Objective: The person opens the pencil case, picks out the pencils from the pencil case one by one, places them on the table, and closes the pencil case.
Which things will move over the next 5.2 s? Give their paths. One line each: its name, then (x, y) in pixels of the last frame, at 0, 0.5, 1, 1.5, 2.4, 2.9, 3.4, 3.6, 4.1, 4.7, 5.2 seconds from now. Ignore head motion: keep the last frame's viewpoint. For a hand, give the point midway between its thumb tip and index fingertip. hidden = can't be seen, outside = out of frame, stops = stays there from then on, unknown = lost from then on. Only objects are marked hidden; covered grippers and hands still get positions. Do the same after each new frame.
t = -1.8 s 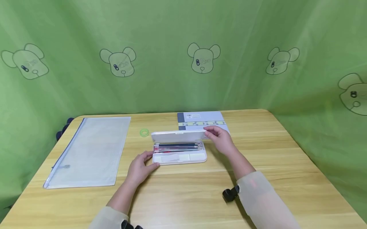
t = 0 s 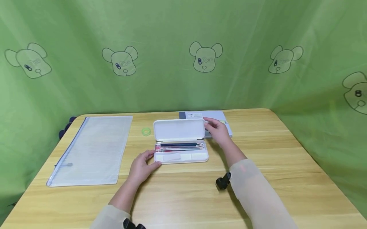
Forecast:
dark blue pencil: (179, 144) (179, 144) (179, 144) (179, 144) (178, 144) (187, 139) (224, 142) (237, 142) (249, 145) (256, 148) (257, 148)
right hand: (213, 121) (215, 124) (205, 140) (201, 144) (201, 144) (211, 143) (244, 144) (256, 145) (270, 147) (275, 150) (274, 148)

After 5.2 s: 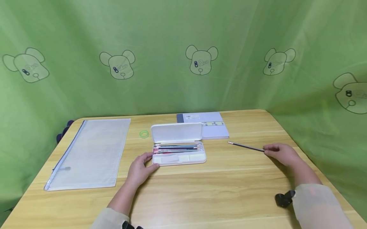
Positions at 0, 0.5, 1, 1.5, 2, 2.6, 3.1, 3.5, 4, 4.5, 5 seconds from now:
dark blue pencil: (177, 148) (177, 148) (177, 148) (177, 148) (177, 148) (177, 146) (177, 146) (186, 143) (208, 144) (234, 148) (250, 149)
right hand: (271, 148) (247, 142) (219, 143) (202, 145) (199, 147) (200, 148) (202, 146) (210, 145) (232, 147) (258, 151) (274, 153)

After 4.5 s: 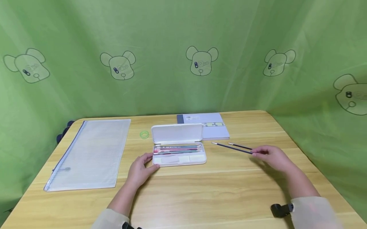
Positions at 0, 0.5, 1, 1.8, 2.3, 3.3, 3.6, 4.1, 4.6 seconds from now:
dark blue pencil: (235, 149) (250, 150) stops
right hand: (258, 152) (274, 154) (275, 154) (275, 155) (263, 151) (217, 145) (207, 146) (201, 146) (200, 148)

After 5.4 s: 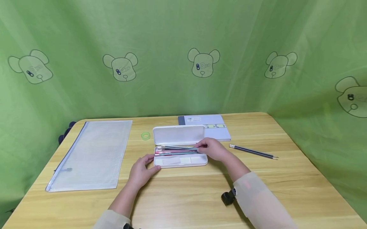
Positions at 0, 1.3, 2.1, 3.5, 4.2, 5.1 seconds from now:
green pencil: (180, 148) (233, 147) (251, 153) (255, 156) stops
right hand: (205, 148) (256, 151) (273, 157) (267, 155) (229, 147) (203, 149)

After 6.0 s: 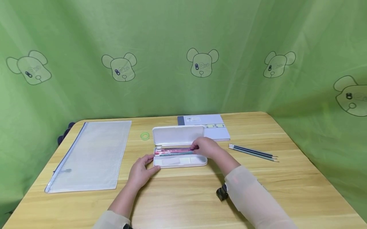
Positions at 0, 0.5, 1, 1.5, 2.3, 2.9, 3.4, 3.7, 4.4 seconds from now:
red pencil: (178, 150) (178, 150) (178, 150) (178, 150) (177, 150) (177, 149) (178, 148) (181, 146) (220, 148)
right hand: (201, 152) (201, 152) (200, 151) (201, 152) (201, 152) (200, 150) (202, 149) (206, 148) (240, 151)

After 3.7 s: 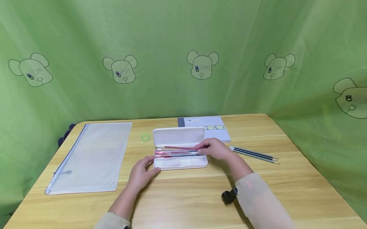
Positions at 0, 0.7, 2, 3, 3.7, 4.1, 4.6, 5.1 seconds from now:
red pencil: (181, 148) (220, 150) (253, 158) (253, 160) (259, 161) stops
right hand: (206, 149) (240, 153) (274, 162) (272, 160) (234, 148) (215, 147) (203, 151) (200, 155)

